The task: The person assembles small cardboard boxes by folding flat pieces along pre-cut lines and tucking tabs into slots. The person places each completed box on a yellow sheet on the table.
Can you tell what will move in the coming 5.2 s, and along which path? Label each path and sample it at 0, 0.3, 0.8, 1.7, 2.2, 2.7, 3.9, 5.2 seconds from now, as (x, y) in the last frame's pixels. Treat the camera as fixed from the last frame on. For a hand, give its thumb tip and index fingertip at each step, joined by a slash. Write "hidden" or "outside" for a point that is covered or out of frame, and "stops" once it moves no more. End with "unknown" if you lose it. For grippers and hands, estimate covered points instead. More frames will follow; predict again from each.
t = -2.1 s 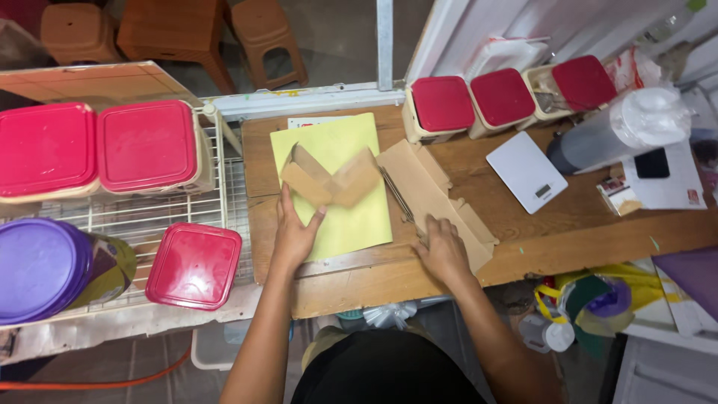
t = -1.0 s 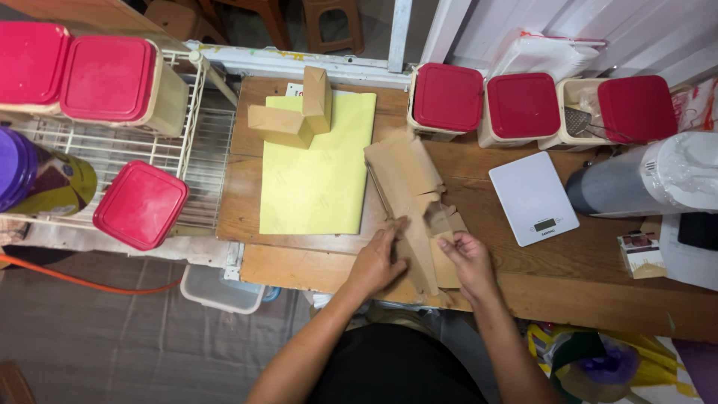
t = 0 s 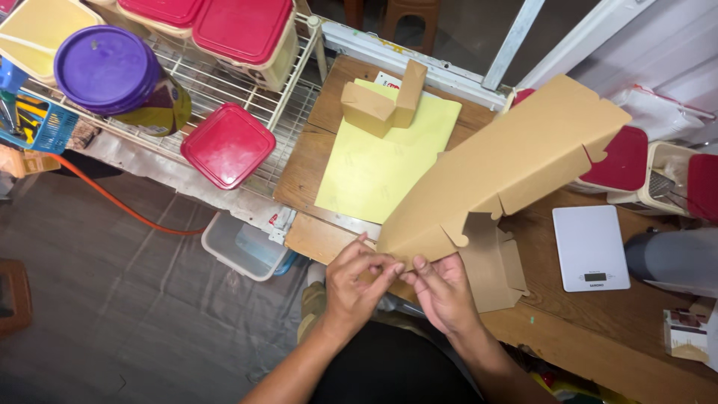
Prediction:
small brown cardboard box: (499, 174) (472, 195) (415, 189) (333, 183) (313, 203) (321, 219) (349, 214) (275, 267)
left hand: (397, 266)/(394, 259) (353, 243)/(345, 238) (311, 209)/(306, 206) (249, 227)/(284, 185) (292, 254)/(301, 227) (262, 267)/(273, 258) (310, 282)/(301, 198) (264, 263)/(282, 247)
right hand: (421, 259)/(422, 237) (386, 245)/(382, 236) (336, 220)/(336, 204) (317, 219)/(324, 200) (315, 276)/(315, 267) (315, 278)/(306, 283) (352, 243)/(341, 234) (292, 279)/(289, 279)

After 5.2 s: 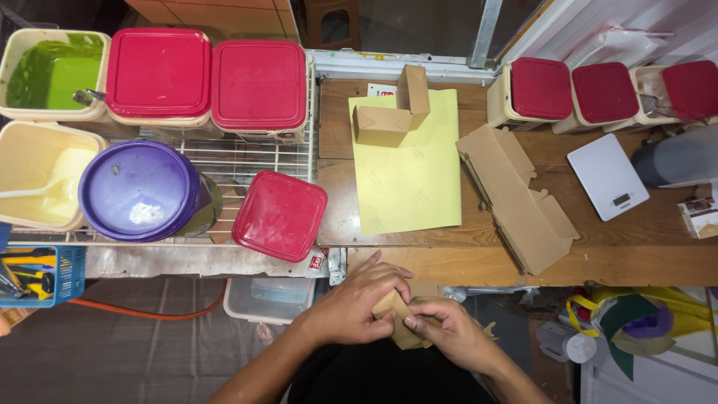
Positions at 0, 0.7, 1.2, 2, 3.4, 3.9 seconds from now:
small brown cardboard box: (406, 321) (437, 303) (441, 235) (471, 216) (525, 191) (566, 192)
left hand: (389, 320)/(401, 298) (405, 321)/(403, 293) (417, 277)/(436, 255) (479, 261)/(469, 266) (513, 277)/(503, 270) (506, 262)/(501, 256)
right hand: (406, 321)/(399, 322) (408, 326)/(405, 319) (451, 254)/(442, 233) (481, 250)/(470, 235) (516, 227)/(501, 221) (519, 236)/(502, 232)

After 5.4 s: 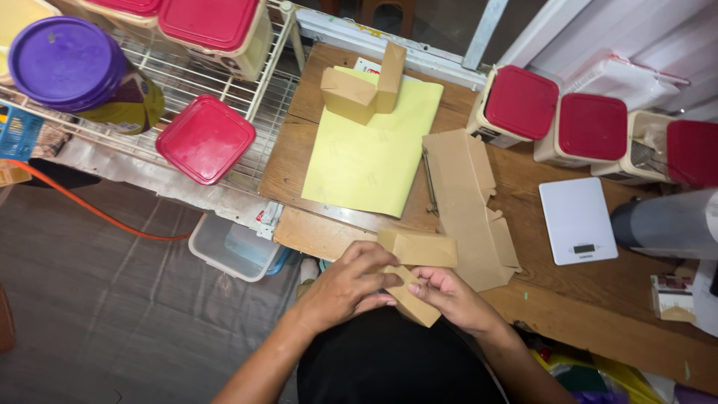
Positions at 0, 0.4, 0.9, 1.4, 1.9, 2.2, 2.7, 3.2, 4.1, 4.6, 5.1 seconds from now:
small brown cardboard box: (415, 269) (414, 277) (415, 277) (418, 249) (407, 270) (417, 257) (422, 284) (415, 292) (418, 296) (432, 253) (436, 226)
left hand: (392, 306)/(395, 282) (389, 305)/(398, 292) (392, 303)/(395, 291) (424, 304)/(388, 231) (399, 278)/(417, 213) (406, 268)/(389, 195) (414, 288)/(425, 236) (406, 284)/(412, 260) (419, 285)/(407, 259) (405, 265)/(418, 226) (414, 241)/(403, 238)
right hand: (411, 286)/(400, 286) (413, 289)/(402, 293) (412, 287)/(397, 290) (428, 262)/(405, 243) (414, 259)/(421, 242) (430, 247)/(446, 227) (423, 285)/(415, 284) (416, 287)/(406, 281) (416, 291)/(410, 287) (451, 231)/(453, 210) (445, 245)/(437, 225)

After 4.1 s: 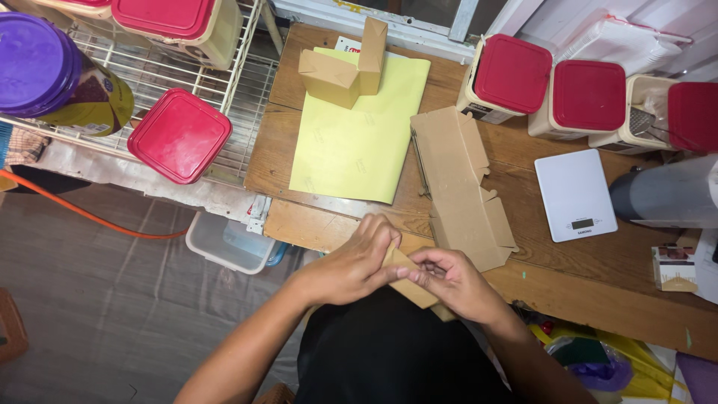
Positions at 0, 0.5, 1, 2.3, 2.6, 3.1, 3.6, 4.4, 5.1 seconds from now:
small brown cardboard box: (411, 281) (421, 237) (423, 209) (386, 237) (383, 197) (347, 135) (348, 129) stops
small brown cardboard box: (462, 189) (462, 189) (462, 189) (462, 189) (462, 189) (462, 189) (560, 153) (535, 128) (66, 128)
left hand: (407, 273)/(394, 246) (390, 255)/(401, 214) (398, 229)/(386, 228) (351, 220)/(371, 189) (357, 242)/(343, 205) (318, 157)/(298, 140) (355, 182)/(335, 154) (410, 294)/(419, 278) (277, 228)/(266, 223)
right hand: (407, 277)/(401, 273) (438, 214)/(439, 192) (431, 230)/(423, 209) (382, 259)/(380, 236) (381, 205)/(384, 187) (432, 253)/(447, 225) (458, 237)/(460, 234) (441, 266)/(448, 238) (306, 237)/(307, 219)

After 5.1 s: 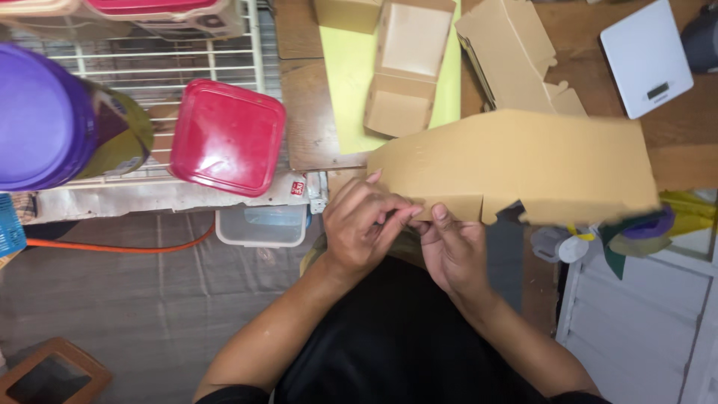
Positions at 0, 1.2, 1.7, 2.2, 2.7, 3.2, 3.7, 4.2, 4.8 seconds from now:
small brown cardboard box: (510, 166) (548, 243) (544, 213) (475, 212) (379, 199) (483, 218) (631, 199) (674, 205) (597, 244)
left hand: (417, 207)/(406, 204) (408, 211)/(391, 212) (410, 230)/(399, 216) (364, 248)/(400, 203) (413, 259)/(406, 210) (450, 284)/(479, 263) (561, 277)/(574, 219) (556, 284)/(570, 257) (531, 316)/(536, 300)
right hand: (440, 206)/(430, 185) (430, 224)/(420, 203) (440, 226)/(430, 204) (427, 237)/(407, 210) (413, 268)/(408, 248) (463, 266)/(450, 264) (532, 269)/(512, 261) (545, 264)/(531, 260) (516, 267)/(507, 278)

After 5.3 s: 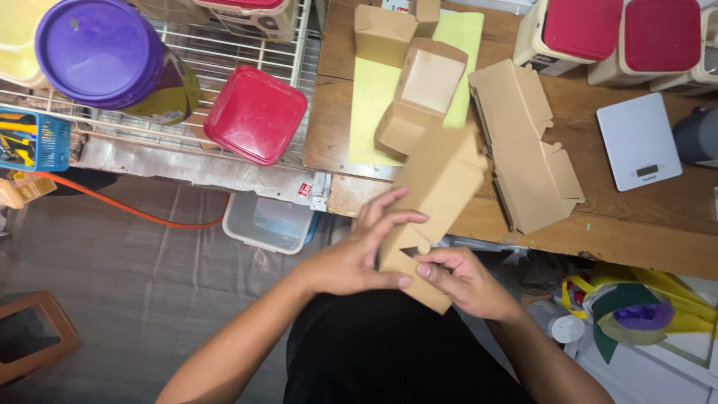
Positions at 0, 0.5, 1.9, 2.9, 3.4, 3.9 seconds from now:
small brown cardboard box: (430, 219) (410, 222) (443, 261) (481, 261) (488, 189) (516, 185)
left hand: (410, 289)/(423, 217) (386, 287)/(358, 195) (408, 272)/(422, 254) (468, 280)/(463, 249) (446, 254)/(487, 222) (472, 229)/(466, 221)
right hand: (421, 269)/(411, 272) (421, 230)/(395, 217) (419, 275)/(409, 270) (455, 271)/(447, 260) (490, 223)/(502, 192) (493, 227)/(495, 202)

